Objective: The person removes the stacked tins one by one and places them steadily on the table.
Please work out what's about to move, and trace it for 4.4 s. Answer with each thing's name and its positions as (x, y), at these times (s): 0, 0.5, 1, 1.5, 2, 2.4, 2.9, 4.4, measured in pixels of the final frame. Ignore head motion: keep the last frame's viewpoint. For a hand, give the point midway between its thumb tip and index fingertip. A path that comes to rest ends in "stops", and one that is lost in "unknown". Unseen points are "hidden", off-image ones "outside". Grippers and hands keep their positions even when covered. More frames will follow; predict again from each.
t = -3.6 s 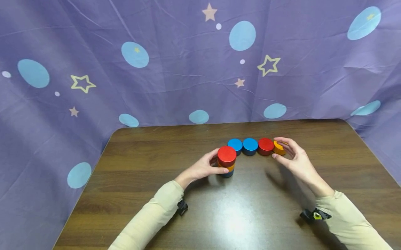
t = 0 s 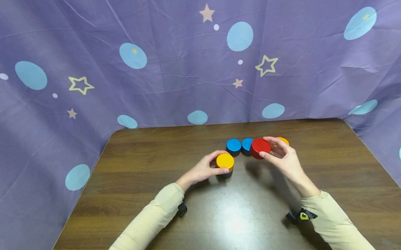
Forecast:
red round tin: (261, 148) (275, 148) (288, 147) (297, 146) (299, 147) (302, 146) (301, 145) (297, 145)
right hand: (259, 146) (272, 146) (286, 145) (295, 144) (298, 145) (299, 144) (297, 142) (294, 142)

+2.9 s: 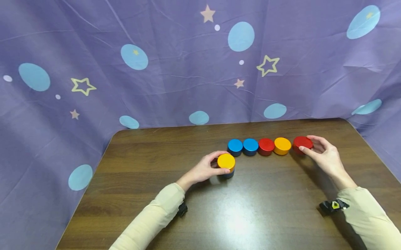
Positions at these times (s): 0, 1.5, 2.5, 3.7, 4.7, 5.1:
right hand: (299, 142) (296, 142) (293, 141) (276, 149) (247, 161) (235, 161)

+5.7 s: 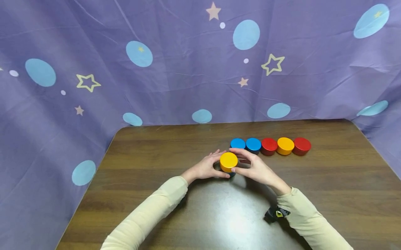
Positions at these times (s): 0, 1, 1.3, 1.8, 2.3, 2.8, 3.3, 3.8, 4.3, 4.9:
yellow round tin: (229, 162) (234, 163) (237, 162) (247, 161) (255, 160) (264, 159) (276, 157) (288, 154) (302, 153) (312, 152)
right hand: (226, 160) (229, 162) (233, 160) (242, 160) (251, 159) (259, 157) (272, 155) (285, 153) (299, 151) (308, 151)

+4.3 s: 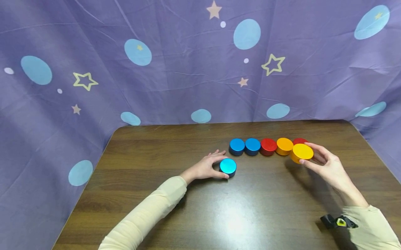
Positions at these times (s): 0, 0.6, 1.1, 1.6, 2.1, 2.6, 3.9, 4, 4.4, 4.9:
yellow round tin: (301, 153) (312, 153) (321, 152) (322, 151) (321, 147) stops
blue round tin: (228, 167) (228, 168) (228, 168) (228, 168) (228, 168) (228, 167) (228, 168) (228, 168) (224, 164) (218, 155)
right hand: (298, 152) (307, 151) (316, 151) (319, 151) (317, 146) (314, 146) (317, 143) (316, 143) (307, 149) (297, 155)

